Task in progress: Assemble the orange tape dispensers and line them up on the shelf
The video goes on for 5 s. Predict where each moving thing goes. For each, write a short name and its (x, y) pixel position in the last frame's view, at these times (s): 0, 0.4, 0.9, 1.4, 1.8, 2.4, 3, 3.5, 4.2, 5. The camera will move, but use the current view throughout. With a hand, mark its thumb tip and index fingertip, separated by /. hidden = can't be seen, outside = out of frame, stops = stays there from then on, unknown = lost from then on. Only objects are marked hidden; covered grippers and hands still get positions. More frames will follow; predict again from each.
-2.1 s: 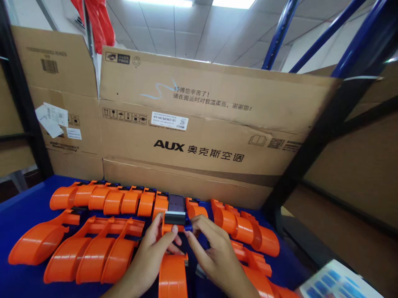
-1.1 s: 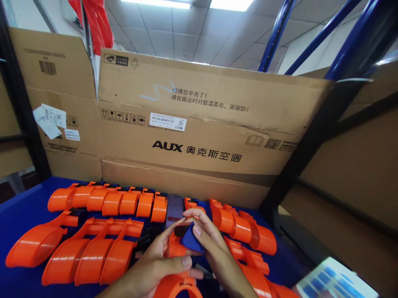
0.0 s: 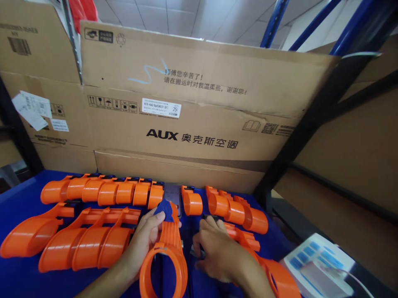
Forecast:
orange tape dispenser: (165, 255) (170, 257) (177, 259) (178, 248) (185, 237) (164, 212) (167, 205) (163, 244) (165, 231) (210, 186)
blue plastic side plate: (165, 210) (169, 214) (175, 219) (167, 209) (169, 212) hidden hidden hidden hidden hidden
right hand: (201, 262)/(198, 259) (201, 267)/(200, 261) (197, 216)/(196, 223) (193, 210)/(184, 198) (185, 217)/(182, 198) (179, 231)/(183, 199) (174, 232)/(177, 199) (183, 211)/(174, 219) (182, 249)/(167, 213) (209, 196)/(209, 180)

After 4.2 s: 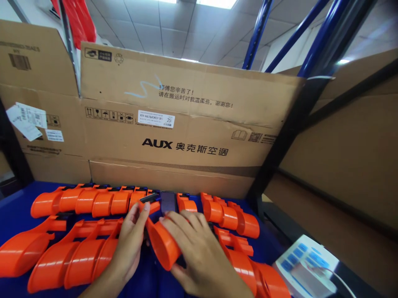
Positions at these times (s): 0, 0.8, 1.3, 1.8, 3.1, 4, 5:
orange tape dispenser: (162, 238) (204, 192) (203, 193) (202, 205) hidden (202, 206) (202, 206)
orange tape dispenser: (212, 209) (212, 209) (212, 209) hidden (204, 206) (166, 243) (166, 245)
left hand: (149, 203)/(149, 203) (153, 208)/(157, 207) (193, 222)/(196, 201) (192, 211)/(193, 200) (179, 218)/(180, 202) (162, 216)/(169, 225) (164, 218)/(168, 218)
right hand: (178, 256)/(163, 220) (203, 202)/(203, 186) (203, 204)/(202, 185) (201, 218)/(196, 196) (209, 225)/(197, 195) (211, 263)/(202, 262) (196, 202)/(196, 203)

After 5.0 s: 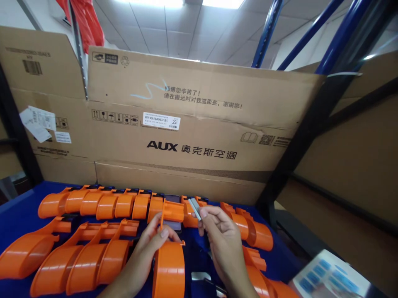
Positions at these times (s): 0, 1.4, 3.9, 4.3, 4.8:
orange tape dispenser: (170, 258) (174, 260) (144, 252) (147, 254) (172, 268)
serrated metal blade: (195, 209) (196, 211) (157, 194) (159, 195) (165, 203)
left hand: (168, 225)/(172, 225) (171, 227)/(179, 243) (148, 206)/(159, 233) (149, 209)/(162, 235) (172, 228)/(172, 217)
right hand: (202, 210)/(201, 211) (196, 214)/(197, 208) (167, 260)/(157, 256) (171, 247)/(167, 244) (191, 224)/(187, 211)

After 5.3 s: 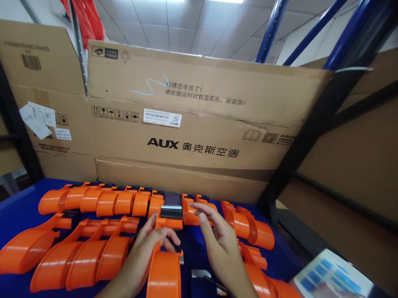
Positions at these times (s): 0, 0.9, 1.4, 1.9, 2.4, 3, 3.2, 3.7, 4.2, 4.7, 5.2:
orange tape dispenser: (165, 265) (166, 269) (166, 265) (169, 266) (168, 270) (167, 282) (163, 273) (164, 276) (169, 273) (179, 266) (189, 256)
blue plastic side plate: hidden hidden (184, 224) (181, 230) (186, 234) (177, 230) (167, 223) (164, 223) (169, 226) stops
black plastic roller: (171, 214) (170, 220) (169, 217) (170, 220) (175, 226) hidden hidden hidden hidden hidden hidden
left hand: (169, 224)/(171, 221) (173, 224)/(173, 219) (173, 221)/(172, 218) (175, 225)/(172, 217) (176, 228)/(171, 208) (180, 234)/(181, 219) (166, 218)/(175, 225) (164, 218)/(173, 221) (167, 223)/(171, 215) (169, 223)/(170, 211) (170, 226)/(164, 208)
right hand: (198, 215)/(192, 204) (188, 230)/(188, 233) (184, 226)/(187, 229) (184, 232)/(186, 242) (192, 221)/(184, 208) (183, 226)/(184, 221) (193, 220)/(188, 228) (177, 275)/(178, 256) (195, 214)/(198, 229) (197, 226)/(189, 219) (187, 231)/(185, 213)

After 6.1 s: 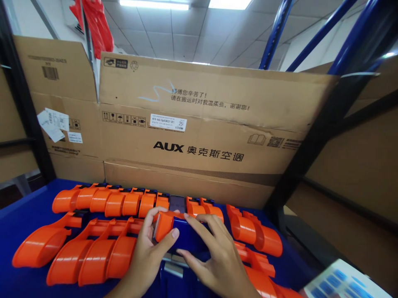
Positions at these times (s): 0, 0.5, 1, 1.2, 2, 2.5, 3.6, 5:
orange tape dispenser: (167, 225) (165, 224) (177, 260) (177, 243) (232, 204) (229, 208) (229, 220) (229, 220)
orange tape dispenser: (243, 228) (243, 228) (243, 228) (243, 228) (243, 228) (243, 228) (246, 205) (162, 251)
black plastic roller: hidden hidden (170, 206) (160, 201) hidden hidden hidden hidden
left hand: (176, 227)/(167, 208) (173, 225)/(166, 208) (163, 214)/(160, 209) unknown
right hand: (185, 247)/(185, 215) (184, 247)/(186, 212) (198, 227)/(188, 226) (196, 250)/(191, 209) (236, 214)/(230, 191) (233, 221)/(225, 197) (247, 222)/(235, 197) (187, 258)/(183, 261)

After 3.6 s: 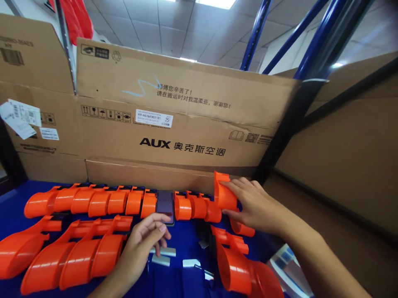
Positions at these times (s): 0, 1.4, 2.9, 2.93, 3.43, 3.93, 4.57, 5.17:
orange tape dispenser: (225, 194) (148, 242) (165, 255) (165, 255) (155, 255) (133, 238) (144, 245) (157, 248)
serrated metal blade: hidden hidden (180, 210) (179, 211) (167, 203) (148, 188) (160, 197) (167, 204)
left hand: (165, 222)/(170, 218) (149, 208)/(157, 228) (168, 220)/(171, 226) (168, 221)/(172, 228) (156, 211)/(163, 232) (136, 197)/(150, 218) (150, 203)/(158, 225) (167, 218)/(169, 221)
right hand: (227, 209)/(217, 188) (174, 247)/(170, 250) (189, 219)/(183, 208) (188, 221)/(184, 208) (190, 223)/(181, 212) (160, 235)/(150, 226) (163, 227)/(162, 223) (177, 216)/(172, 205)

